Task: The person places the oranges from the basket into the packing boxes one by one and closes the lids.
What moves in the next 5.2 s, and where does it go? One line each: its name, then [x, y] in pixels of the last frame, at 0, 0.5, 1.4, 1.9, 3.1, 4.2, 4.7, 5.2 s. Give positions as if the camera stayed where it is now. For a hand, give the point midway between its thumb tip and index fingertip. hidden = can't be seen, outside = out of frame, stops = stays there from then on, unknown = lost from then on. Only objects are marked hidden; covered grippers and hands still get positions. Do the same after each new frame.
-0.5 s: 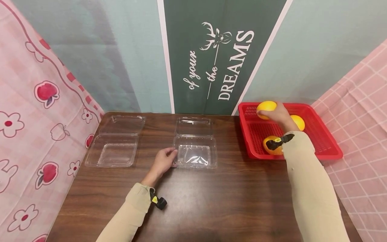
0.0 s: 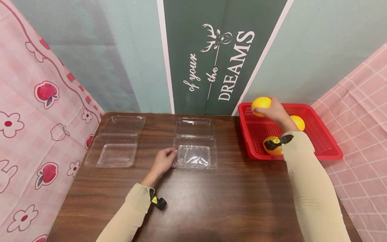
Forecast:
yellow-orange citrus fruit: [262, 106] [250, 106] [222, 123] [203, 136] [186, 152] stops
right hand: [264, 105] [253, 105] [223, 124] [203, 138] [185, 154] [183, 155] [183, 154] [185, 153]

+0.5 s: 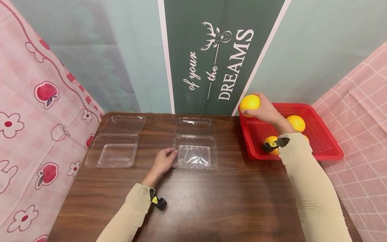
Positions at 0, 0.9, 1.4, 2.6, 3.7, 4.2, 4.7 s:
yellow-orange citrus fruit: [250, 105] [223, 122] [204, 135] [186, 151] stops
right hand: [253, 104] [223, 123] [203, 137] [186, 153] [183, 155] [184, 153] [186, 153]

